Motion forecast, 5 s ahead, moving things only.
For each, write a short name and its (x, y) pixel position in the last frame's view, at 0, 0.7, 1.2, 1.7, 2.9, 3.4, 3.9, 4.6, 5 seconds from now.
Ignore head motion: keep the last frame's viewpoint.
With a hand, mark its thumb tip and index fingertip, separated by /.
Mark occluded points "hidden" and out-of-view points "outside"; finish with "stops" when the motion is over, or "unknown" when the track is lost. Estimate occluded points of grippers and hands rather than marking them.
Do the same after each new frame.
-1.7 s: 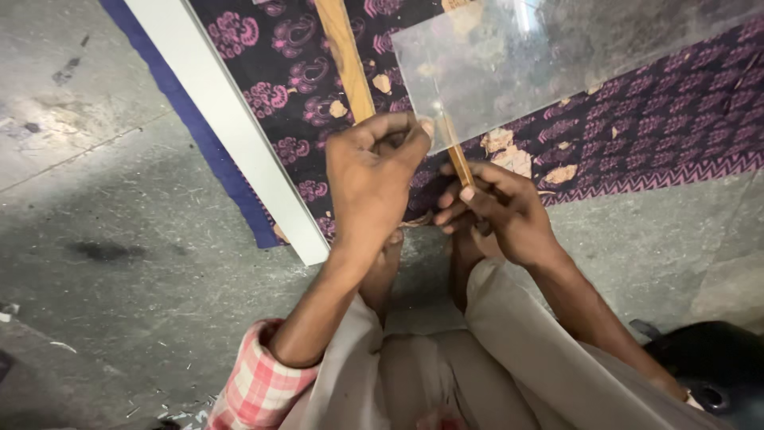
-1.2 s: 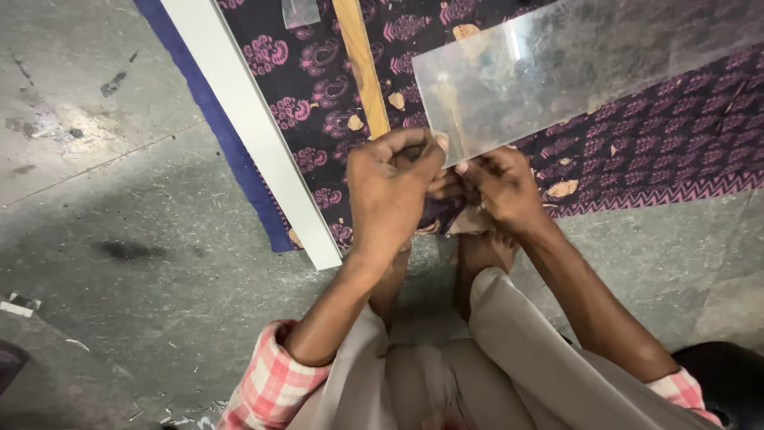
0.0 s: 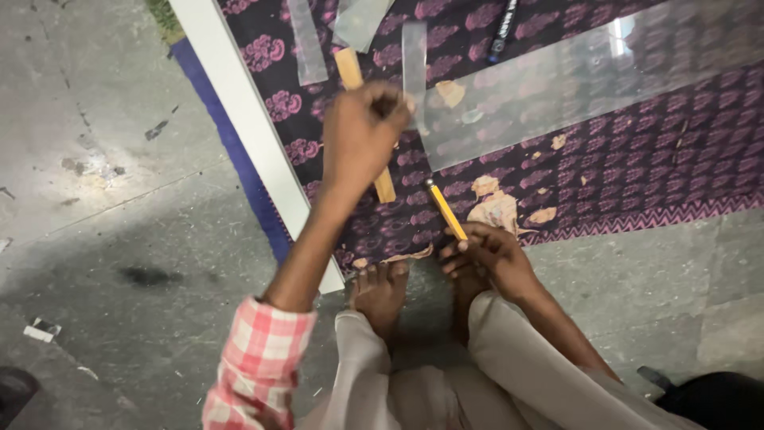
yellow-handled glass cutter: (449, 215) (507, 225) (524, 221) stops
flat wooden stick: (364, 125) (371, 130) (352, 145) (371, 131) (423, 142) (419, 150) (414, 149) (417, 167) (418, 169)
small narrow glass strip: (414, 74) (443, 60) stops
left hand: (408, 102)/(406, 97) (390, 139)/(364, 134) (367, 161)/(350, 150) (416, 146)/(387, 145) (418, 166)/(421, 150) (408, 178)/(388, 137) (423, 186)/(384, 122) (420, 190)/(397, 132) (422, 189)/(395, 143)
right hand: (463, 245)/(448, 233) (534, 226)/(538, 207) (572, 156)/(575, 39) outside (477, 208)/(471, 182) (438, 214)/(449, 201) (436, 208)/(445, 207) (432, 225)/(446, 211) (433, 224)/(445, 210)

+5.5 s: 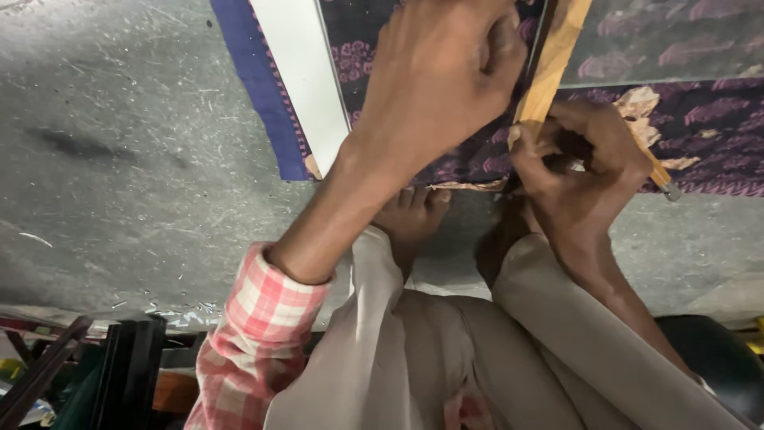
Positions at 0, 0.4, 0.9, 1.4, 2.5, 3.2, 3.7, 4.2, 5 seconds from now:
yellow-handled glass cutter: (653, 167) (653, 167) (653, 167) (653, 167) (676, 170) (654, 209) (680, 131) (661, 132) (613, 141)
flat wooden stick: (554, 57) (550, 60) (561, 34) (551, 34) outside outside outside outside outside
left hand: (506, 35)/(497, 31) (503, 35)/(504, 18) (556, 47)/outside (546, 39)/outside (526, 63)/outside (527, 55)/outside (521, 41)/outside (506, 38)/outside (529, 67)/outside
right hand: (522, 129)/(547, 125) (518, 128)/(542, 120) (516, 121)/(545, 123) (520, 124)/(541, 115) (634, 138)/(621, 102) (584, 136)/(597, 108) (629, 75)/(643, 32) (610, 58)/(629, 10) (569, 54)/outside

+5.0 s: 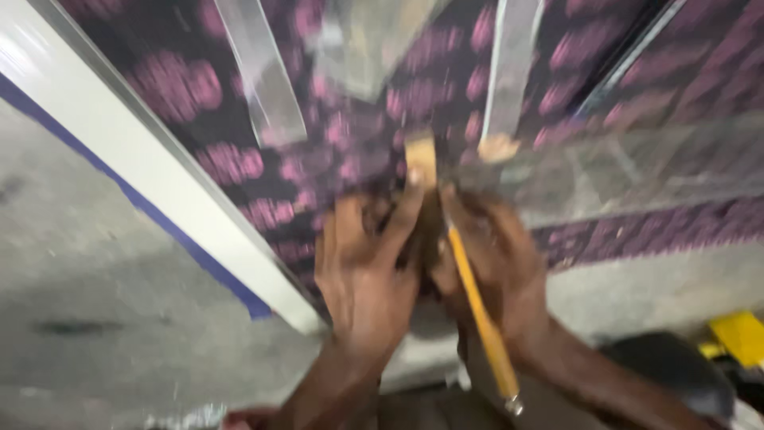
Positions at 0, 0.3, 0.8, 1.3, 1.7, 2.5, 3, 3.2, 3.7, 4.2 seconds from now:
flat wooden stick: (425, 191) (442, 196) (440, 188) (430, 193) (428, 198) (422, 186) stops
left hand: (421, 237)/(421, 177) (428, 238)/(426, 180) (422, 242)/(424, 179) (426, 239)/(426, 184) (423, 239)/(420, 183) (409, 247)/(410, 176) (412, 238)/(411, 173) (410, 242)/(410, 174) (409, 239)/(414, 175) (414, 231)/(410, 174)
right hand: (440, 243)/(448, 198) (441, 253)/(450, 199) (446, 246)/(452, 197) (436, 243)/(446, 194) (435, 247)/(444, 195) (432, 250)/(438, 192) (433, 247)/(438, 199) (431, 249)/(439, 204) (435, 257)/(442, 216) (439, 267)/(444, 228)

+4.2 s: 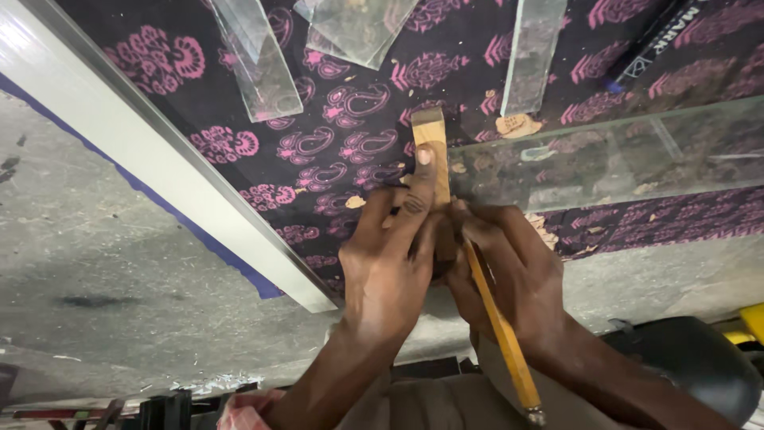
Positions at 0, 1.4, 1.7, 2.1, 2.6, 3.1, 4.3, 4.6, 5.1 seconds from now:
yellow-handled glass cutter: (498, 320) (489, 338) (546, 317) (468, 252) (482, 246) (487, 242) (481, 244) (486, 241) (481, 218)
flat wooden stick: (438, 179) (450, 216) (396, 192) stops
long clear glass sheet: (621, 159) (621, 159) (621, 159) outside outside outside outside stops
left hand: (431, 218)/(427, 157) (442, 227)/(440, 150) (415, 263)/(403, 236) (461, 234)/(437, 220) (469, 248)/(467, 240) (477, 256)/(470, 249) (475, 258)/(473, 252) stops
right hand: (457, 257)/(463, 216) (465, 292)/(478, 263) (507, 288)/(504, 283) (487, 286)/(470, 269) (492, 272)/(469, 245) (496, 276)/(470, 243) (491, 281)/(467, 249) (495, 275)/(470, 241) (490, 253)/(465, 239)

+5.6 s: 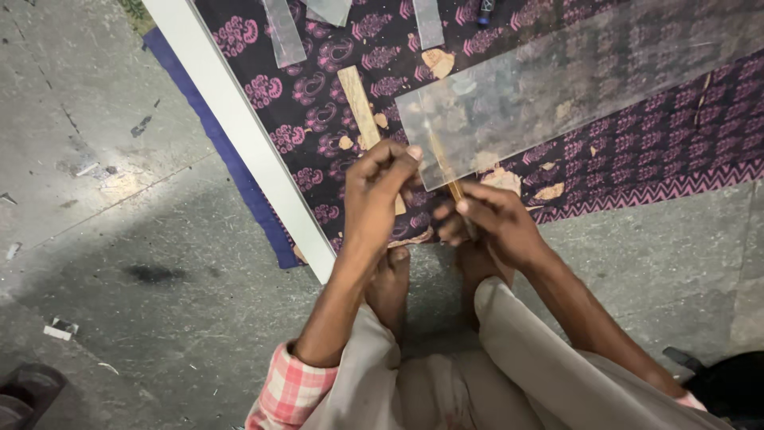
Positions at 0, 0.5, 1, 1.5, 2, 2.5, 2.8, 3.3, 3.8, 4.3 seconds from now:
yellow-handled glass cutter: (449, 174) (653, 105) (436, 84) (420, 112) (429, 122) (420, 115) (420, 125) (406, 102) (433, 131) (388, 110)
long clear glass sheet: (585, 76) (564, 91) (531, 84) (527, 83) (523, 87) (524, 84) (524, 84) (520, 84) (517, 85) (512, 86)
left hand: (414, 156)/(415, 169) (407, 146)/(409, 145) (404, 149)/(406, 139) (403, 153)/(403, 143) (409, 156)/(408, 145) (409, 155)/(410, 143) (411, 155)/(410, 146) (411, 155)/(410, 147) (409, 155)/(409, 143) (405, 151)/(404, 144)
right hand: (463, 205)/(446, 198) (472, 244)/(482, 224) (474, 265)/(488, 240) (474, 268)/(487, 242) (472, 272)/(487, 244) (473, 270)/(486, 246) (471, 270)/(485, 243) (472, 270)/(485, 245) (470, 274)/(489, 247) (490, 265)/(497, 241)

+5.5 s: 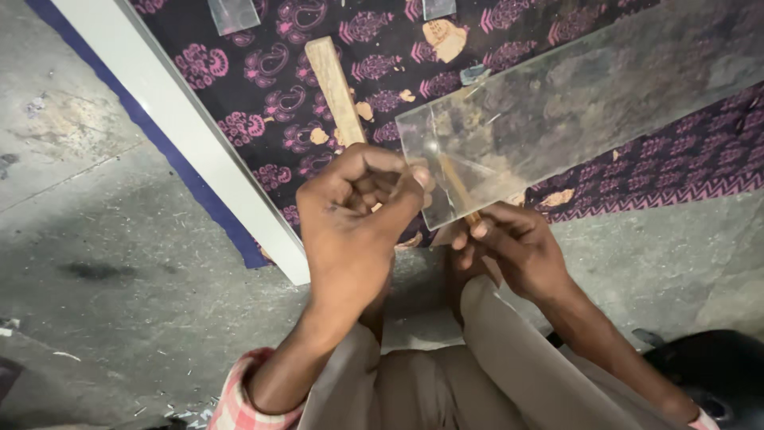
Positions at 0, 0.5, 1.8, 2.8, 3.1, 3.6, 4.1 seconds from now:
yellow-handled glass cutter: (456, 189) (469, 183) (456, 165) (460, 198) (442, 185) (450, 188) (569, 168)
flat wooden stick: (344, 113) (344, 113) (344, 113) (344, 113) (344, 113) (344, 113) (379, 109)
long clear glass sheet: (591, 96) (593, 80) (629, 44) stops
small narrow glass strip: hidden hidden (421, 192) outside stops
left hand: (422, 172)/(416, 174) (407, 165)/(413, 136) (404, 145)/(393, 157) (313, 30)/(297, 9) (306, 105)/(301, 90) (329, 116)/(313, 94) (393, 137)/(367, 101)
right hand: (479, 228)/(466, 230) (492, 217)/(478, 194) (484, 207)/(464, 193) (487, 233)/(471, 215) (472, 231)/(458, 209) (472, 234)/(464, 210) (568, 208)/(565, 192)

